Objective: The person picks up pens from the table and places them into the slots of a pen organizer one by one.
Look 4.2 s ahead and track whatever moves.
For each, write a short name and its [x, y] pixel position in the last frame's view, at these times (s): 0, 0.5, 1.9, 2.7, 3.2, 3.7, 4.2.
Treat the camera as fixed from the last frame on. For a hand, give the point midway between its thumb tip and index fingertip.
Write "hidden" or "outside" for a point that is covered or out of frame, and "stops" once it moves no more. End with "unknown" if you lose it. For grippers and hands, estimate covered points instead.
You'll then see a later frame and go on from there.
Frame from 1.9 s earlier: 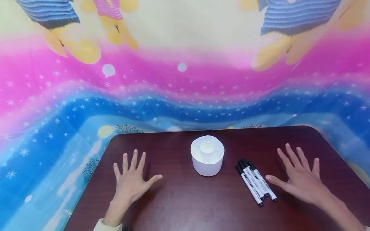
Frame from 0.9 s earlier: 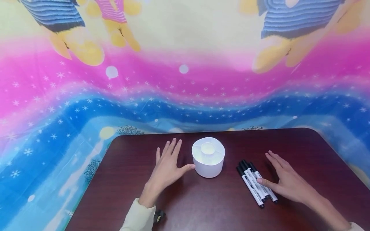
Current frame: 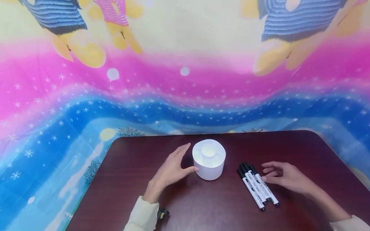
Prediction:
white marker with black cap: [265, 185] [265, 185] [266, 185] [265, 181] [257, 168] [246, 155] [237, 142]
right hand: [265, 173] [264, 175] [262, 177] [262, 173] [254, 161] [244, 147] [238, 137]

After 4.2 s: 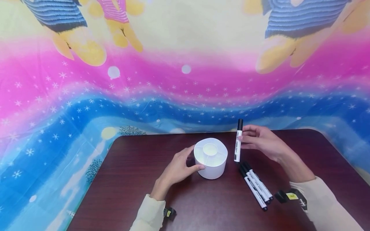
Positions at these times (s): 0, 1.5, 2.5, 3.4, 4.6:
white marker with black cap: [239, 141] [230, 139] [224, 145] [202, 141] [202, 141]
right hand: [241, 136] [234, 136] [228, 142] [230, 142] [252, 154]

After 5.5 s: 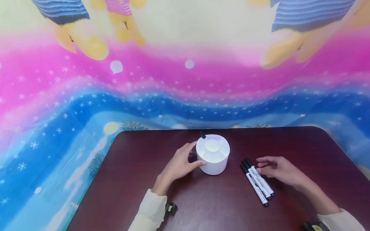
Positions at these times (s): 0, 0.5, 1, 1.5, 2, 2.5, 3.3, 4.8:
white marker with black cap: [260, 177] [260, 177] [259, 177] [263, 174] [258, 164] [252, 155] [244, 141] [234, 137]
right hand: [260, 166] [257, 167] [258, 171] [261, 167] [258, 156] [255, 149] [249, 136] [239, 134]

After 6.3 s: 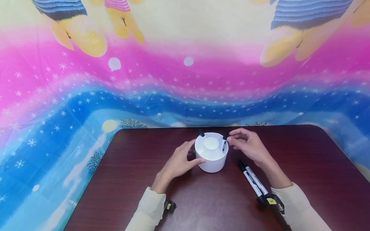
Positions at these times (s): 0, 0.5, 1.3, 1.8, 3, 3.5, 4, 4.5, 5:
white marker with black cap: [224, 144] [205, 135] stops
white marker with black cap: [255, 178] [255, 178] [255, 178] [255, 178] [255, 178] [255, 178] [255, 178] [255, 177] [254, 170]
right hand: [231, 138] [234, 137] [250, 142] [255, 149] [254, 167] [252, 170] [251, 171] [251, 171] [254, 164]

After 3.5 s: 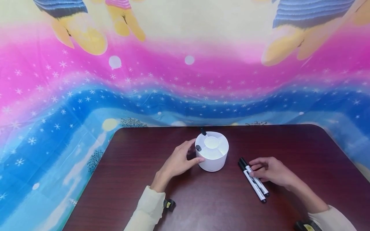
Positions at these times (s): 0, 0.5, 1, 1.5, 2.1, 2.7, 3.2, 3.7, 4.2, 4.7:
white marker with black cap: [256, 177] [255, 177] [255, 177] [255, 170] [251, 157] [244, 144] [239, 138] [236, 136] [232, 137] [229, 139]
right hand: [252, 169] [251, 170] [251, 170] [255, 163] [254, 150] [249, 138] [245, 134] [242, 132] [237, 136] [233, 137]

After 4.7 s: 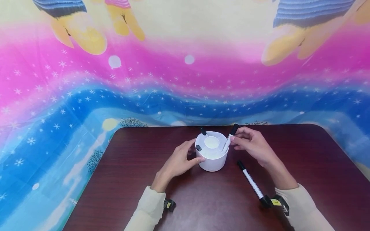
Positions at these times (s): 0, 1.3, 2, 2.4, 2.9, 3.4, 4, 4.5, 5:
white marker with black cap: [230, 139] [212, 135] stops
white marker with black cap: [251, 181] [251, 181] [251, 181] [251, 181] [251, 181] [251, 181] [251, 181] [251, 181] [252, 170]
right hand: [234, 137] [236, 136] [249, 148] [252, 153] [250, 156] [248, 165] [248, 170] [248, 174] [250, 163]

